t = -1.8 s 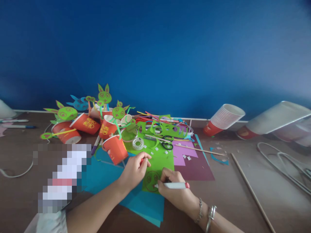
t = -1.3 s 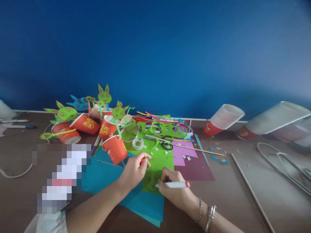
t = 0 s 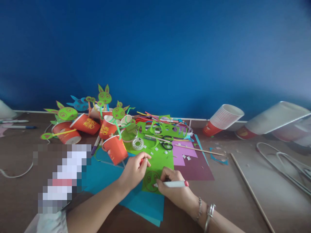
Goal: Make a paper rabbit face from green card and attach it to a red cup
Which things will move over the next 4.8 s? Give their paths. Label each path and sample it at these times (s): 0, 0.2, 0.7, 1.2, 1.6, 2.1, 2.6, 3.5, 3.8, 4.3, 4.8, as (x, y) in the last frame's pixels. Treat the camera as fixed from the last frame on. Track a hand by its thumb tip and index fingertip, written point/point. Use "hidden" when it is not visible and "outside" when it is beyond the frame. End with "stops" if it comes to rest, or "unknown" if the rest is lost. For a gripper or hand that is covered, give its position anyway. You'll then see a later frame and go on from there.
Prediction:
white marker with red end: (172, 184) (172, 185) (173, 184) (183, 165) (184, 163) (172, 170) (169, 170) (170, 169) (171, 169) (171, 169) (174, 169)
right hand: (159, 180)/(164, 185) (159, 180)/(163, 184) (160, 181)/(165, 185) (172, 159)/(176, 168) (172, 158)/(177, 164) (161, 168)/(167, 172) (159, 168)/(165, 172) (161, 166)/(166, 171) (162, 168)/(167, 171) (163, 168)/(168, 171) (163, 163)/(167, 169)

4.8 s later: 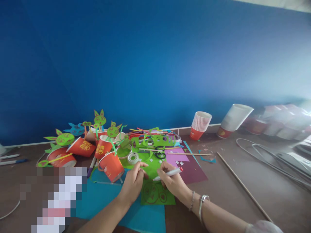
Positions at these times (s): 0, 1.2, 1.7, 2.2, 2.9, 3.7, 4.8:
white marker with red end: (168, 174) (162, 180) (162, 180) (161, 180) (162, 177) (163, 180) (170, 173)
right hand: (157, 171)/(162, 175) (152, 183)/(157, 183) (152, 182)/(157, 183) (151, 182)/(156, 183) (152, 178)/(156, 181) (154, 182)/(158, 183) (159, 172)/(166, 175)

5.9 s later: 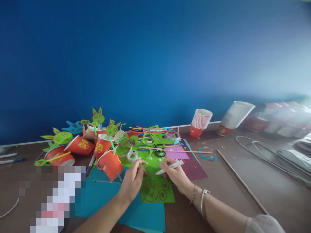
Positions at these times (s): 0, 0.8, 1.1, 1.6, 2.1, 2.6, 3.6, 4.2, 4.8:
white marker with red end: (170, 168) (169, 168) (169, 169) (170, 165) (175, 162) (165, 171) (165, 172) (164, 172) (163, 170)
left hand: (143, 166)/(147, 165) (144, 166)/(147, 163) (145, 166)/(147, 165) (136, 159)/(137, 154) (141, 162)/(143, 158) stops
right hand: (160, 164)/(165, 169) (159, 163)/(165, 169) (159, 163)/(164, 170) (160, 162)/(166, 169) (166, 156)/(170, 162) (156, 168)/(160, 173) (157, 172)/(161, 175) (156, 171)/(161, 175) (154, 168)/(159, 173)

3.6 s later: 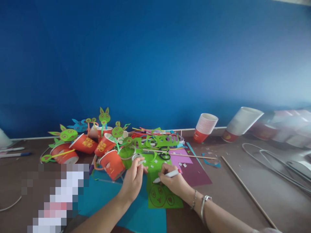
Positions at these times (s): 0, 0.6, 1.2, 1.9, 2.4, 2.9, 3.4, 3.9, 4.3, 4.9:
right hand: (160, 175)/(163, 178) (158, 174)/(163, 178) (157, 171)/(162, 176) (156, 170)/(162, 175) (158, 171)/(163, 175) (160, 173)/(164, 176) (163, 175)/(165, 177) (162, 175)/(165, 177) (160, 174)/(164, 177) (158, 171)/(163, 176)

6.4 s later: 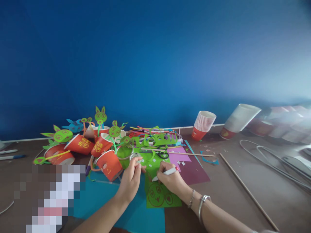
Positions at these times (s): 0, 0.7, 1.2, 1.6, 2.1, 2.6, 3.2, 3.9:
white marker with red end: (165, 173) (165, 173) (166, 172) (165, 173) (165, 173) (173, 169) (170, 173) (169, 172)
right hand: (160, 174)/(163, 176) (159, 172)/(162, 175) (160, 174)/(163, 175) (160, 175)/(163, 176) (160, 174)/(162, 176) (164, 166)/(168, 170) (163, 171)/(168, 175) (162, 170)/(167, 174)

